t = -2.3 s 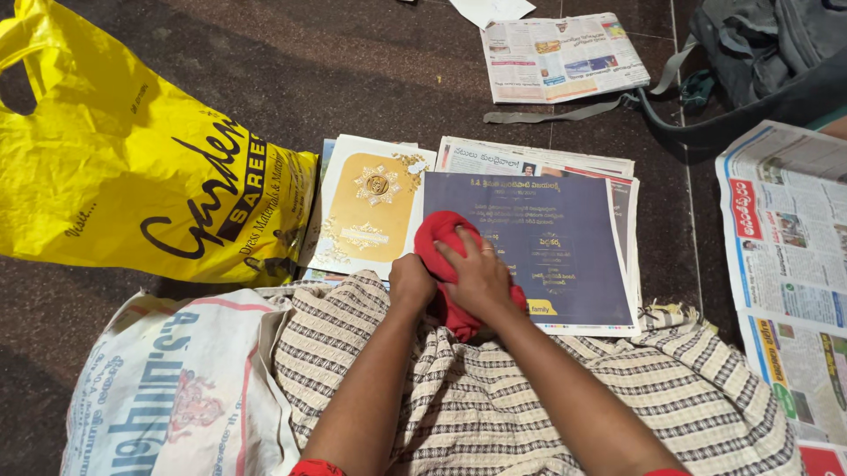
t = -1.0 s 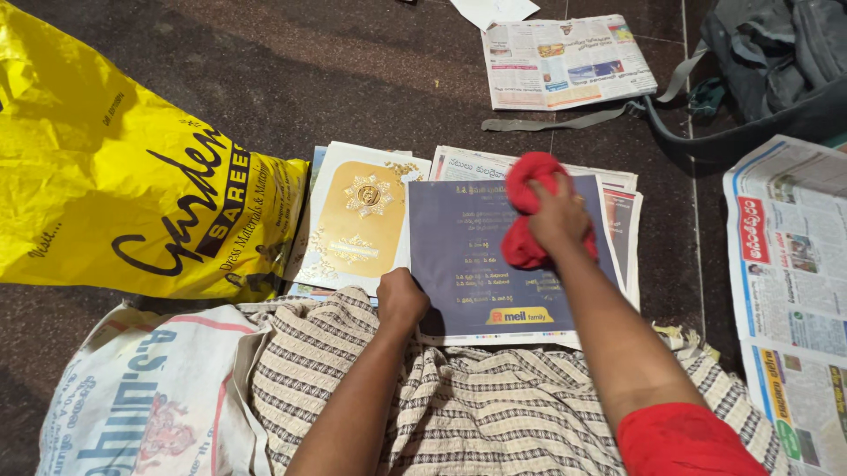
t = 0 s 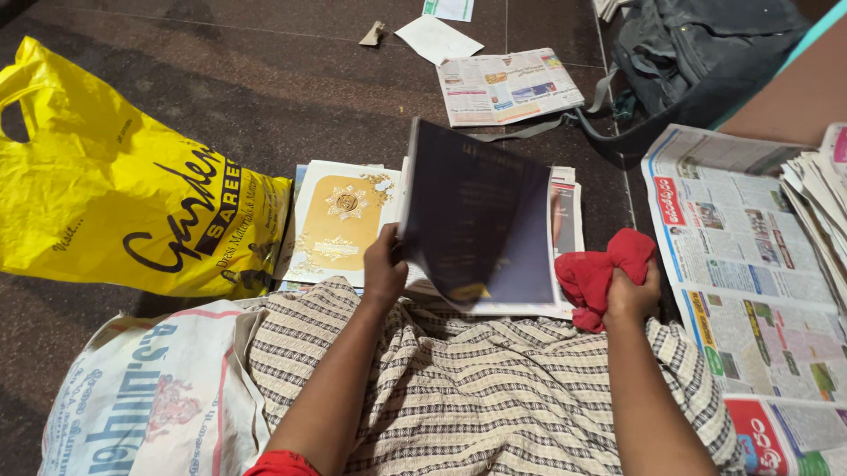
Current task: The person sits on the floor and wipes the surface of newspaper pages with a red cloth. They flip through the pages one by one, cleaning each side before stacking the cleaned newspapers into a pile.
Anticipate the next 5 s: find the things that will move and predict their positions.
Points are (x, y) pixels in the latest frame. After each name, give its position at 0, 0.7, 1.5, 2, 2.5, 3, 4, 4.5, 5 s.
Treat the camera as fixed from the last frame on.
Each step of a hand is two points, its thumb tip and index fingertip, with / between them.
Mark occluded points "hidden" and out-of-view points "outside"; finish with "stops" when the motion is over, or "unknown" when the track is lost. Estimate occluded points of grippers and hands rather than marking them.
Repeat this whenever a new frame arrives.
red cloth: (603, 275) (645, 259) (447, 263) (593, 254) (571, 252) (535, 299) stops
newspaper with navy blue portrait page: (479, 222) (510, 256) (507, 256) (499, 261) (480, 229) (504, 214) (764, 202) outside outside
left hand: (398, 256)/(403, 228) (415, 266)/(401, 272) (415, 285)/(409, 287) (413, 284)/(407, 285) (392, 257)/(394, 237) (375, 259)/(378, 226) (398, 245)/(373, 216) (402, 257)/(381, 230) (400, 266)/(383, 246)
right hand: (615, 264)/(644, 249) (626, 261)/(661, 249) (447, 285)/(435, 246) (585, 260)/(592, 230) (563, 274)/(583, 235) (542, 220)/(598, 177) (800, 279)/(811, 264) outside (762, 237)/(754, 236)

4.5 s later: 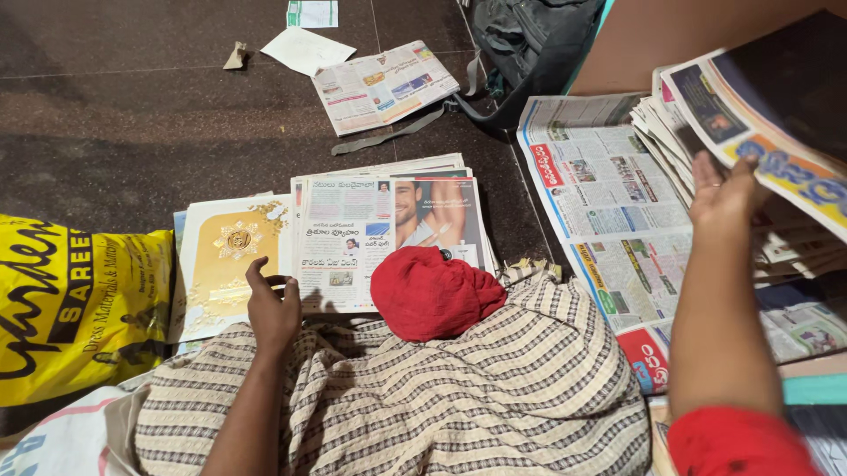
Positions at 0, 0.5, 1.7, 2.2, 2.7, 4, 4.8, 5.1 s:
red cloth: (434, 292) (434, 292) (466, 249) (451, 256) (479, 249) (446, 213) (430, 182) (466, 216)
newspaper with navy blue portrait page: (774, 119) (664, 107) stops
left hand: (291, 281)/(263, 259) (298, 289)/(276, 273) (319, 313)/(311, 307) (338, 295)/(336, 279) (311, 288)/(299, 271) (298, 281)/(292, 271) (299, 301)/(283, 270) (305, 299)/(292, 270)
right hand: (756, 156)/(753, 164) (619, 180)/(615, 180) (469, 252)/(491, 229) (449, 260)/(469, 232) (471, 240)/(507, 226) (420, 227)/(438, 195) (414, 193)/(425, 164) (451, 222)/(465, 194)

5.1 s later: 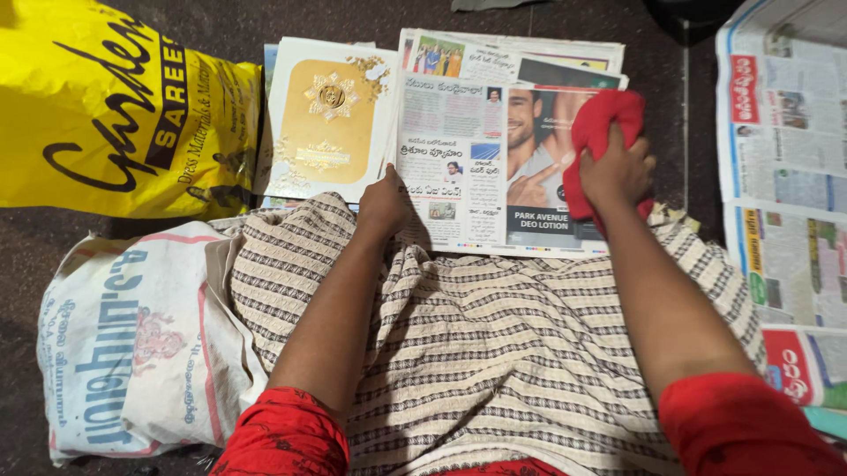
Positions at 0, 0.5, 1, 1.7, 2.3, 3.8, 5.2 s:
red cloth: (606, 152) (594, 185) (643, 182) (569, 138) (459, 197) (635, 194) (550, 224)
newspaper with deodorant advert: (503, 167) (505, 168) (500, 164) (497, 182) (524, 183) (512, 155) (779, 94)
left hand: (398, 204)/(388, 169) (404, 186)/(406, 162) (369, 156)/(359, 164) (414, 191)/(399, 146) (420, 196)/(409, 179) (420, 180)/(406, 146) (341, 153)/(348, 135)
right hand: (584, 155)/(614, 123) (571, 208)/(593, 170) (648, 179)/(678, 170) (548, 193)/(581, 150) (438, 233)/(427, 190) (627, 194)/(654, 164) (832, 198)/(846, 174)

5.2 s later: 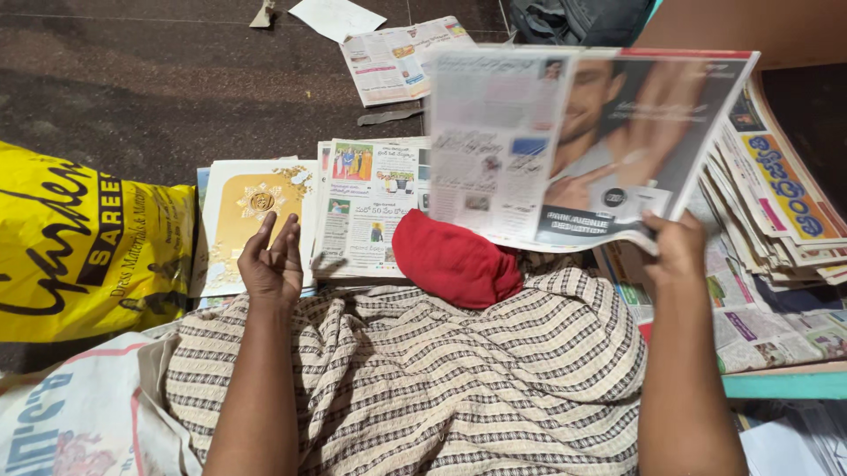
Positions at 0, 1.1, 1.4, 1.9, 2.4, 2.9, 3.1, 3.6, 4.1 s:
red cloth: (455, 262) (455, 262) (455, 262) (462, 256) (465, 257) (473, 249) (475, 251) (477, 218) (470, 240)
newspaper with deodorant advert: (576, 148) (804, 145) (730, 123) stops
newspaper with green summer sale advert: (390, 209) (390, 209) (390, 209) (410, 203) (414, 213) (416, 210) (421, 208) (392, 216) (402, 219)
left hand: (267, 225)/(274, 212) (285, 242)/(284, 231) (318, 256)/(312, 248) (338, 260)/(324, 247) (345, 258)/(342, 250) (360, 257)/(358, 250) (348, 257)/(345, 249) (341, 270)/(320, 257) (366, 284)/(348, 271)
right hand: (643, 214)/(647, 197) (840, 230)/(840, 217) (766, 220)/(779, 210) (445, 307)/(451, 246) (459, 289)/(464, 246) (466, 282)/(473, 238) (489, 278)/(474, 243) (515, 226)/(499, 223) (454, 234)/(474, 196)

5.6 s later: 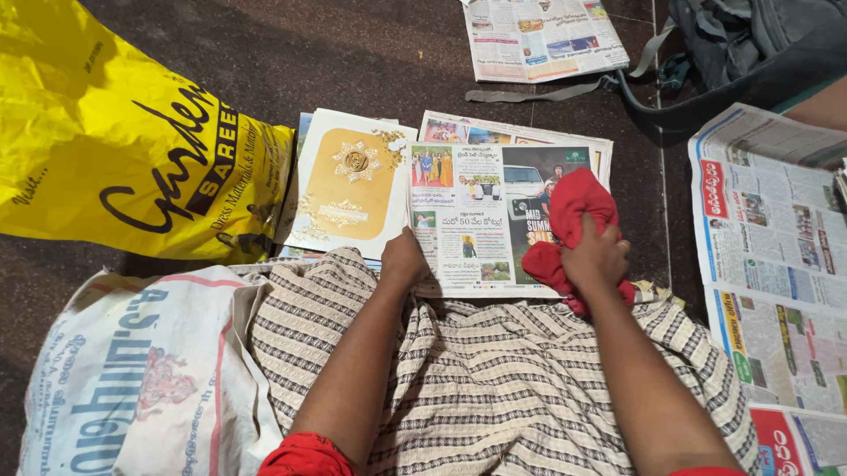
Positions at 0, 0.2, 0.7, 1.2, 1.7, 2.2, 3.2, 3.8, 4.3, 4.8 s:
red cloth: (577, 235) (532, 229) (450, 194) (552, 168) (592, 252) (617, 257) (612, 257) (586, 180) (461, 215) (562, 219)
newspaper with green summer sale advert: (503, 221) (505, 219) (506, 217) (500, 219) (506, 233) (530, 226) (517, 199) (509, 208) stops
left hand: (422, 257)/(410, 243) (418, 252)/(409, 241) (409, 246)/(402, 231) (408, 256)/(395, 224) (422, 260)/(405, 237) (408, 213)/(408, 208) (428, 256)/(409, 232) (421, 260)/(414, 246) (422, 256)/(416, 238) (410, 249)/(402, 236)
right hand: (561, 252)/(589, 213) (504, 249)/(529, 205) (436, 197)/(437, 167) (540, 170)/(559, 143) (591, 250)/(625, 226) (619, 259)/(660, 240) (599, 264)/(624, 234) (587, 199)/(628, 174) (433, 269)/(433, 211) (554, 246)/(556, 215)

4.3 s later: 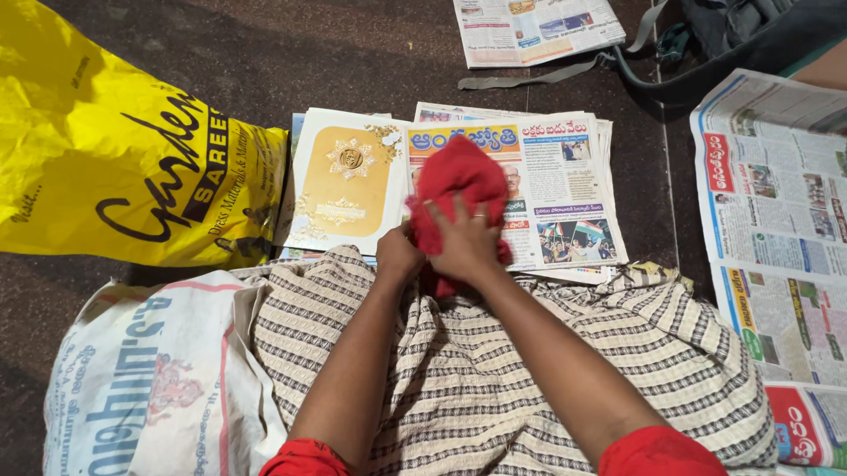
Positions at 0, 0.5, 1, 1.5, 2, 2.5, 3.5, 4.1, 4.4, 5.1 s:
red cloth: (459, 205) (563, 204) (440, 200) (520, 144) (585, 231) (600, 249) (582, 267) stops
newspaper with green summer sale advert: (513, 196) (507, 198) (514, 191) (501, 194) (500, 194) (439, 160) (456, 147) outside outside outside
left hand: (423, 249)/(416, 230) (410, 242)/(402, 229) (422, 248)/(406, 232) (423, 239)/(400, 215) (412, 233)/(405, 205) (363, 212)/(367, 158) (295, 196)/(319, 147) (346, 197)/(327, 163) (358, 204)/(333, 173) (376, 209)/(346, 178)
right hand: (434, 261)/(431, 202) (556, 231)/(557, 200) (439, 243)/(424, 215) (518, 176)/(512, 142) (579, 272)/(568, 238) (586, 277)/(591, 239) (584, 177)/(585, 175) outside outside outside

